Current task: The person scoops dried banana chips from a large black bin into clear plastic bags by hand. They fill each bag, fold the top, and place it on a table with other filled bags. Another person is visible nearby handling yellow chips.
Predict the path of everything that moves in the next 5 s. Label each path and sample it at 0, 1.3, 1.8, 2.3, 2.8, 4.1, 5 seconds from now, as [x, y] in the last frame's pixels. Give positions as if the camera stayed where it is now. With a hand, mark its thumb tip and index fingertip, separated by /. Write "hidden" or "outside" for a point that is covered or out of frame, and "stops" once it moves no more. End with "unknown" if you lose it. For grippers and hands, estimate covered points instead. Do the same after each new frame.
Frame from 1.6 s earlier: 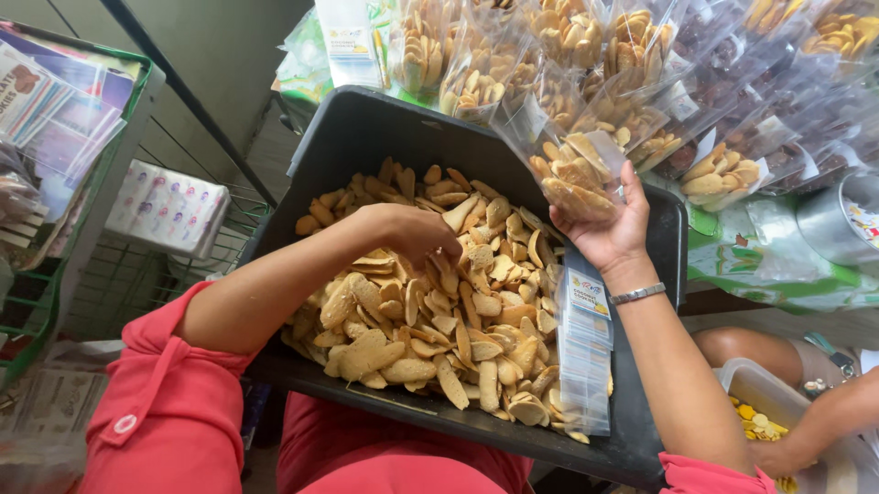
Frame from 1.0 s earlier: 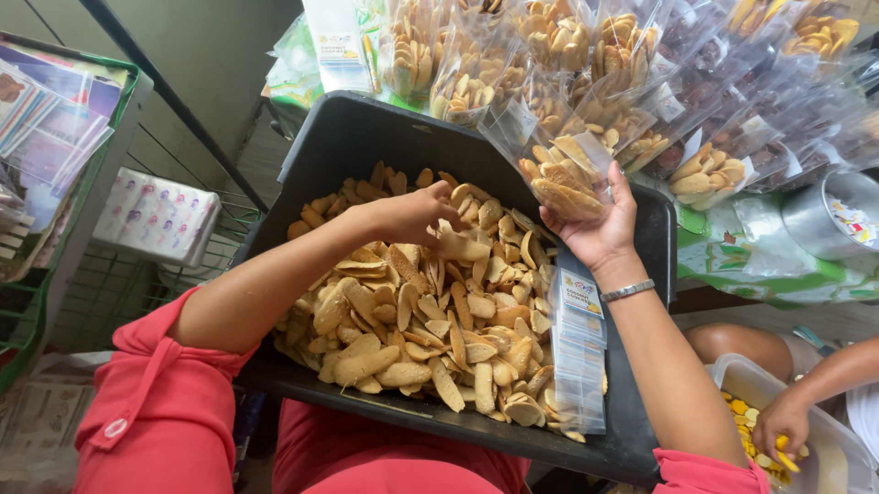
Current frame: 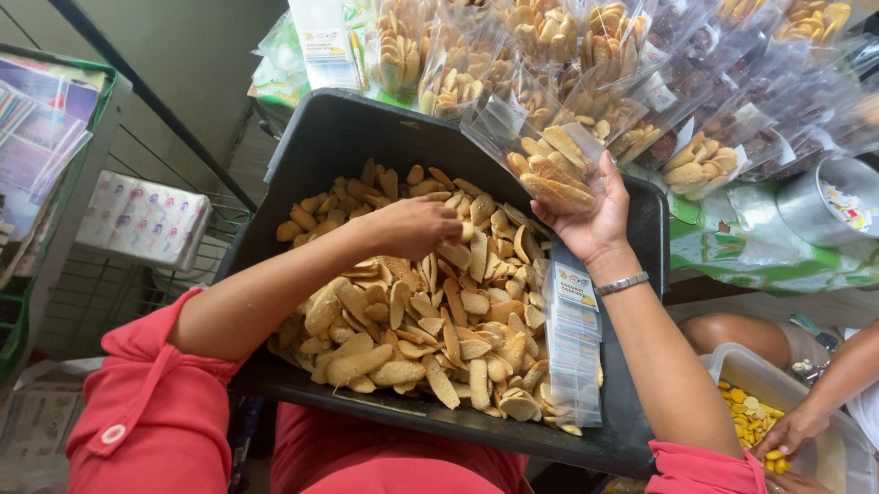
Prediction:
clear plastic bag of banana chips: [543, 158] [537, 165] [537, 165] [533, 164] [536, 165] [530, 167] [519, 174]
handful of banana chips: [456, 244] [460, 235] [449, 249] [444, 248] [451, 231] [484, 230] [422, 112]
left hand: [449, 246]/[458, 242] [460, 241]/[468, 214] [448, 268]/[466, 243] [440, 271]/[458, 239] [461, 248]/[458, 242] [486, 235]/[480, 214] [413, 119]/[405, 97]
right hand: [613, 154]/[565, 150] [606, 155]/[560, 150] [608, 156]/[562, 151] [604, 156]/[559, 151] [606, 159]/[562, 154] [604, 159]/[557, 155] [583, 158]/[537, 155]

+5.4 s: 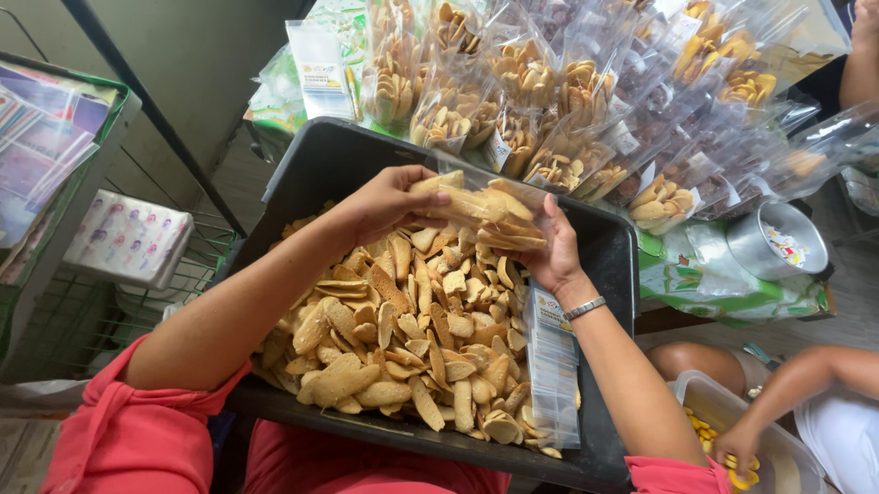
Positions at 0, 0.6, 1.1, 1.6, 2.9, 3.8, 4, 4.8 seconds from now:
clear plastic bag of banana chips: [488, 210] [491, 219] [481, 224] [483, 231] [484, 227] [478, 232] [484, 225] [474, 252]
handful of banana chips: [450, 196] [450, 200] [466, 213] [482, 224] hidden hidden hidden hidden
left hand: [446, 191]/[448, 187] [453, 219]/[465, 197] [462, 229]/[470, 217] [462, 231]/[480, 208] [461, 216]/[467, 209] [469, 228]/[458, 233] [460, 215]/[467, 199] [473, 278]/[489, 271]
right hand: [554, 195]/[511, 192] [543, 203]/[507, 197] [546, 206]/[514, 194] [542, 207]/[506, 200] [539, 203]/[489, 214] [535, 205]/[495, 205] [543, 202]/[507, 199] [523, 206]/[467, 227]

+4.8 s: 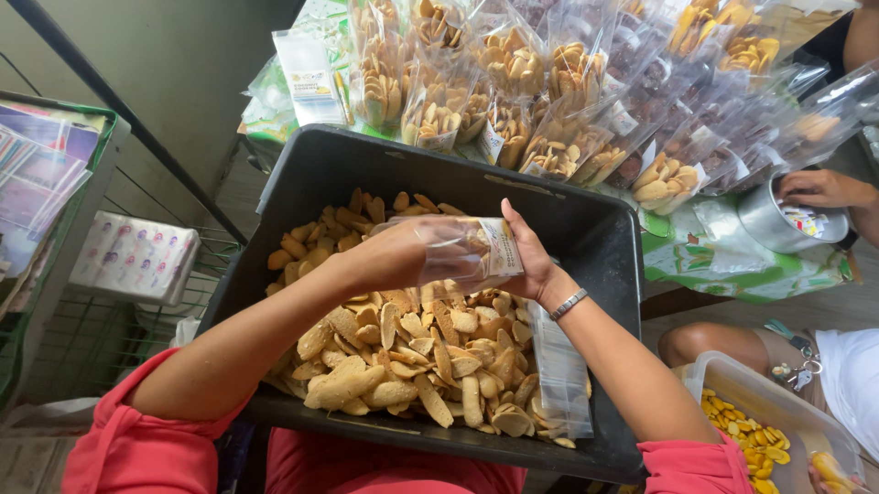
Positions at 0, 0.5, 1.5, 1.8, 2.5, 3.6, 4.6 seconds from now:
clear plastic bag of banana chips: [460, 250] [460, 241] [471, 236] [479, 224] [475, 231] [458, 250] [473, 252]
left hand: [459, 276]/[474, 268] [473, 248]/[481, 228] [469, 253]/[475, 230] [442, 215]/[457, 202] [460, 250]/[463, 227] [458, 262]/[459, 258] [471, 266]/[480, 246]
right hand: [508, 200]/[454, 225] [524, 194]/[477, 209] [524, 198]/[481, 210] [537, 193]/[490, 207] [537, 192]/[487, 196] [512, 210]/[471, 214] [525, 208]/[483, 220]

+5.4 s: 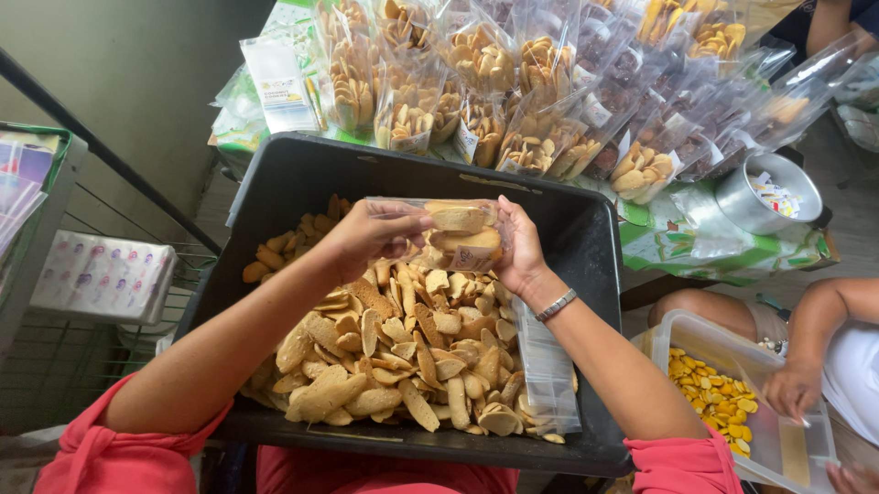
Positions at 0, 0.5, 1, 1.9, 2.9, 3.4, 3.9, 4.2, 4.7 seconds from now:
clear plastic bag of banana chips: [446, 233] [447, 230] [451, 225] [453, 230] [397, 71] [401, 97] [409, 97] [409, 89] [395, 107]
left hand: [425, 223]/[431, 226] [406, 208]/[417, 201] [410, 220]/[420, 213] [418, 208]/[420, 184] [385, 12]/[366, 34] [421, 59]/[416, 24] [479, 129]/[463, 110] [474, 144]/[464, 109] [364, 244]/[368, 216]
right hand: [505, 198]/[474, 203] [510, 194]/[476, 198] [513, 189]/[478, 199] [491, 206]/[449, 210] [474, 244]/[480, 245] [476, 253]/[480, 251] [475, 259]/[481, 256] [483, 257]/[487, 253] [519, 272]/[520, 263]

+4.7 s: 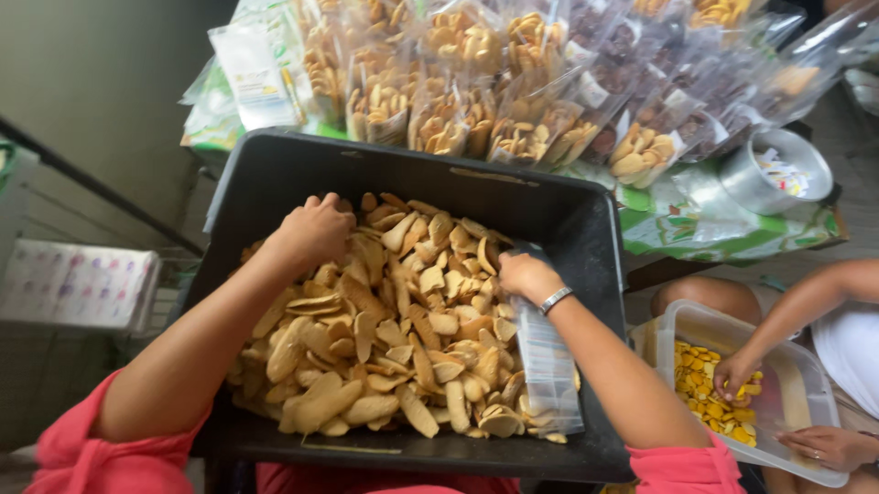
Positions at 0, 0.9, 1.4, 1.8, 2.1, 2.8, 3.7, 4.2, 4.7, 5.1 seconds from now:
empty clear plastic bag: hidden [531, 345] [524, 319] [434, 230] [426, 240] [420, 244] [408, 232] [421, 219] [423, 225] [395, 229]
left hand: [344, 261]/[345, 231] [333, 211]/[327, 232] [358, 236]/[337, 238] [390, 295]/[382, 271] [401, 229]/[393, 243] [416, 276]/[416, 249] [418, 264]/[413, 263] [419, 280]/[424, 279] [412, 273]/[411, 255] [374, 216]/[371, 208]
right hand: [504, 275]/[504, 265] [501, 276]/[500, 266] [496, 269]/[500, 255] [452, 232]/[455, 222] [447, 242]/[430, 227] [429, 262]/[424, 223] [414, 282]/[416, 226] [421, 287]/[409, 229] [424, 262]/[408, 226] [438, 253]/[415, 225]

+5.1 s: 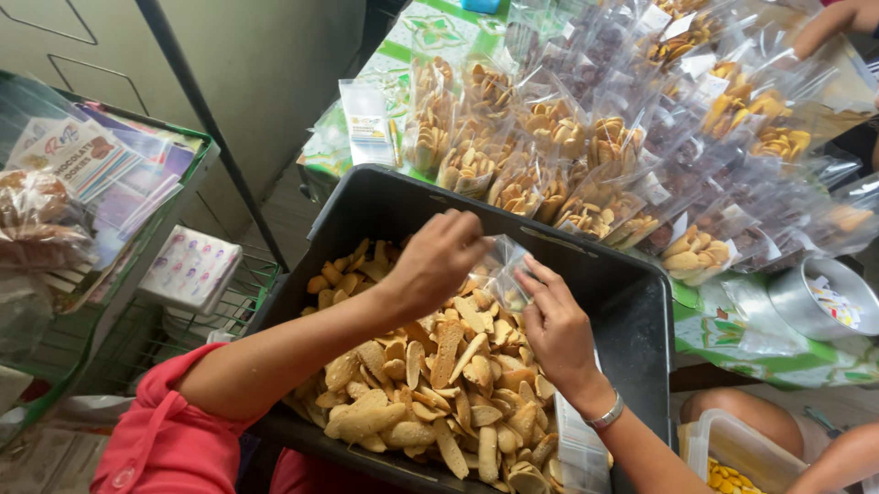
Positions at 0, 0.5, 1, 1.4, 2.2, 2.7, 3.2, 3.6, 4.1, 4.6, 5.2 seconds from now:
empty clear plastic bag: [501, 270] [519, 292] [516, 315] [501, 351] [450, 312] [447, 328] [459, 308] [492, 287] [550, 242] [535, 247] [535, 248]
left hand: [483, 254]/[481, 247] [499, 343]/[515, 322] [504, 350]/[517, 312] [525, 376]/[557, 343] [492, 336]/[525, 300] [507, 342]/[522, 336] [502, 330]/[526, 325] [480, 298]/[519, 303] [449, 302]/[474, 290] [480, 332]/[494, 310] [433, 370]/[478, 363]
right hand: [532, 302]/[519, 271] [482, 351]/[474, 300] [453, 394]/[432, 349] [427, 425]/[406, 415] [528, 297]/[521, 291] [518, 297]/[489, 277] [530, 276]/[495, 264] [562, 263]/[522, 260] [637, 236]/[600, 229] [617, 244]/[581, 236] [613, 244]/[578, 236]

